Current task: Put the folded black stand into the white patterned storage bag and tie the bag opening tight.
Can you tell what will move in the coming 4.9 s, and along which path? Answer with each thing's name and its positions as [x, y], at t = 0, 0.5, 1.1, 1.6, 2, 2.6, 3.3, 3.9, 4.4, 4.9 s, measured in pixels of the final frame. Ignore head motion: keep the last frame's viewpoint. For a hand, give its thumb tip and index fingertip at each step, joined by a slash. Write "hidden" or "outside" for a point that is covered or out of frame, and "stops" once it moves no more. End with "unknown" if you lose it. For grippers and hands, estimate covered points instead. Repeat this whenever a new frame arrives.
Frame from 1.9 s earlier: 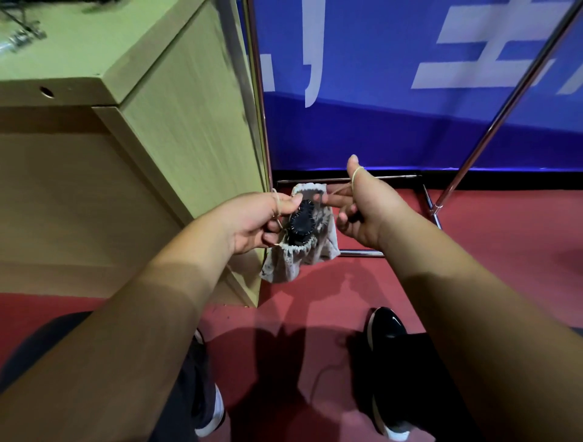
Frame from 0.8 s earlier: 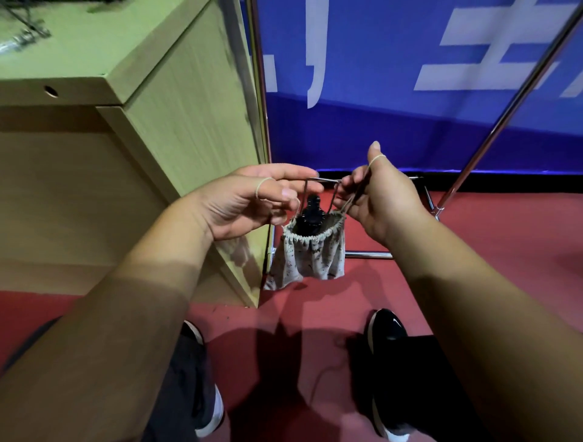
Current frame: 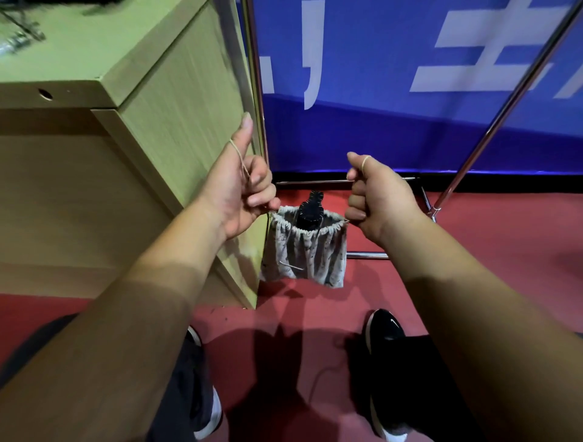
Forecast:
white animal-print drawstring bag: [307, 252] [308, 262] [294, 267] [305, 252] [290, 290] [311, 290] [301, 229] [290, 144] [300, 75] [293, 66]
folded black pump-like stand: [311, 212] [302, 205] [294, 233] [295, 229] [280, 254] [304, 261] [303, 139] outside outside outside
left hand: [252, 120]/[255, 183] [270, 138]/[251, 186] [282, 154]/[261, 181] [284, 179]/[283, 181] [266, 194]/[266, 210] [277, 219]/[293, 208] outside outside outside outside
right hand: [350, 158]/[353, 178] [372, 159]/[360, 189] [315, 153]/[332, 190] [294, 169]/[286, 183] [276, 191]/[266, 200] [284, 200]/[280, 207] outside outside outside outside

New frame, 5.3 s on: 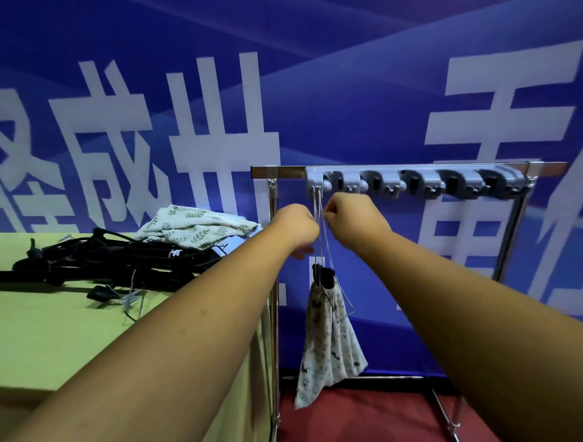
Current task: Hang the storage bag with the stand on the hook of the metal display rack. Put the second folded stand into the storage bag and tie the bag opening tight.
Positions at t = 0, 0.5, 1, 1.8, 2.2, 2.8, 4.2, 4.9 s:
white animal-print drawstring bag: [328, 342] [312, 338] stops
white leaf-print drawstring bag: [196, 227] [196, 227] [196, 227] [196, 227] [196, 227] [209, 220] [216, 268] [222, 282]
left hand: [306, 228]/[314, 235] [296, 253]/[300, 262] [220, 300]/[223, 310] [165, 252]/[177, 257] [198, 240]/[205, 244] [191, 220]/[197, 208] [207, 341]/[226, 334] [163, 272]/[187, 247]
right hand: [334, 212]/[337, 222] [324, 248]/[324, 257] [257, 288]/[261, 304] [240, 256]/[238, 266] [243, 248]/[232, 248] [244, 241]/[233, 242] [220, 373]/[226, 359] [254, 252]/[249, 257]

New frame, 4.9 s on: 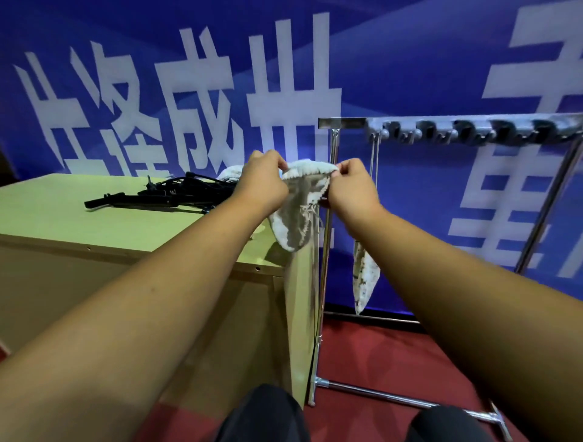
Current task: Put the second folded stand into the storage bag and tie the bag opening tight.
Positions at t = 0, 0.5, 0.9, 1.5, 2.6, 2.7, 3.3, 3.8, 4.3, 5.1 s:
white leaf-print drawstring bag: [301, 202] [313, 224] [238, 302] [217, 319] [233, 323] [232, 325] [270, 331] [329, 356] [337, 390] [344, 426]
small metal needle fitting: [244, 239] [244, 239] [244, 239] [244, 239] [239, 243] [235, 260] hidden hidden hidden hidden
left hand: [271, 183]/[285, 168] [293, 115]/[277, 132] [212, 212]/[207, 213] [214, 248]/[202, 258] [232, 257]/[222, 271] [232, 255]/[230, 267] [264, 260]/[259, 265] [306, 319]/[298, 320] [323, 364]/[320, 367] [326, 343]/[328, 350]
right hand: [334, 171]/[331, 174] [321, 120]/[328, 108] [296, 208]/[289, 208] [264, 245]/[262, 249] [247, 240]/[253, 245] [242, 257]/[248, 259] [315, 297]/[300, 296] [350, 317]/[339, 297] [364, 372]/[347, 345] [341, 342]/[334, 350]

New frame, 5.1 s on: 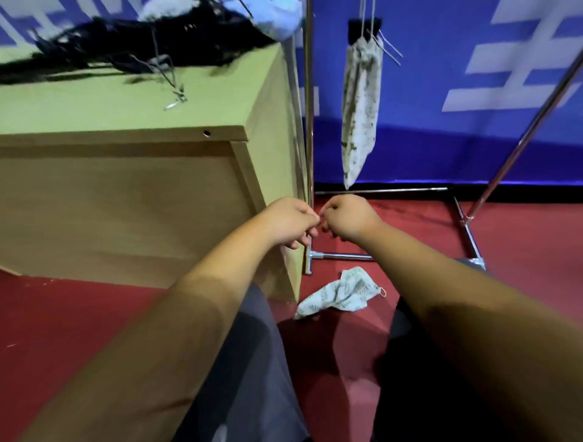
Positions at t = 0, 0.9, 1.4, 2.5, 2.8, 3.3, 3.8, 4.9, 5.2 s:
black T-handled pump-like stand with hose: [114, 50] [114, 50] [114, 50] [110, 50] [105, 44] [90, 57] outside [319, 63] [347, 120]
left hand: [314, 218]/[316, 225] [158, 32]/[175, 41] [157, 32]/[146, 18] [125, 52]/[111, 26] [103, 46]/[107, 26] outside/[30, 15] outside [356, 89]/[340, 104] [353, 122]/[343, 123]
right hand: [331, 215]/[324, 225] outside/[201, 4] [192, 30]/[198, 29] outside outside/[106, 3] outside outside outside [316, 37]/[342, 26]

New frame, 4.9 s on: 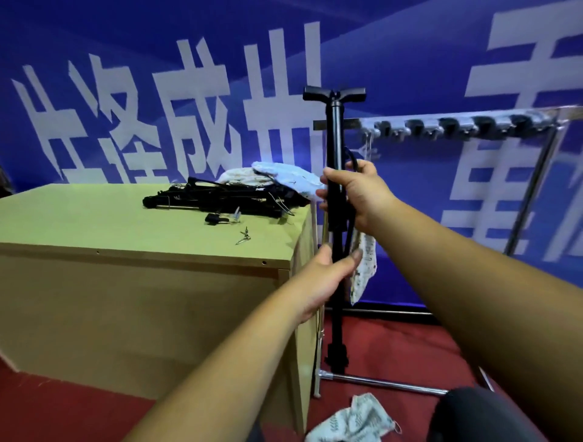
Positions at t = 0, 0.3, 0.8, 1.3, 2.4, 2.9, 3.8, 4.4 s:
black T-handled pump-like stand with hose: [337, 223] [357, 260] [348, 319] [340, 336] [357, 364] [348, 383] [341, 391] [355, 378]
left hand: [363, 253]/[353, 256] [362, 268]/[355, 265] [334, 242]/[329, 244] [349, 274]/[345, 269] [359, 290]/[356, 317] [376, 317]/[370, 333] [376, 334]/[372, 341] [377, 327]/[367, 331]
right hand: [324, 176]/[343, 169] [339, 220]/[353, 216] [335, 310]/[336, 302] [361, 298]/[362, 305] [381, 277]/[379, 288] [392, 273]/[389, 281] [371, 278]/[370, 288] [366, 281]/[362, 290]

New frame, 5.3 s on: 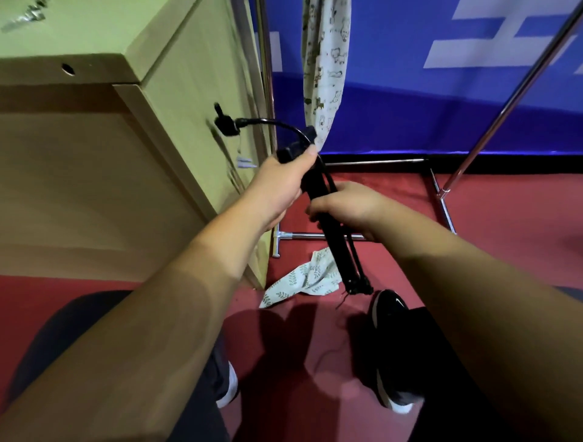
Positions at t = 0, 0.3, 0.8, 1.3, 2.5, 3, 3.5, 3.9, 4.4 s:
white leaf-print drawstring bag: [307, 278] [307, 278] [319, 257] [325, 264] [288, 316] [306, 260] [314, 257] [285, 230] [285, 207]
black T-handled pump-like stand with hose: [330, 219] [356, 274] [350, 300] [344, 291] [358, 246] [362, 237] [360, 243] [371, 253] [387, 254]
left hand: [317, 152]/[319, 154] [318, 254]/[309, 255] [327, 289]/[327, 287] [315, 264]/[320, 255] [275, 217]/[285, 222] [289, 203]/[264, 192] [271, 204]/[274, 201] [266, 199]/[276, 190] [259, 165]/[273, 152]
right hand: [310, 214]/[311, 209] [339, 256]/[348, 258] [344, 277]/[348, 279] [333, 273]/[330, 271] [330, 206]/[323, 192] [340, 219]/[332, 204] [338, 232]/[323, 211] [354, 246]/[339, 233] [363, 236]/[345, 235]

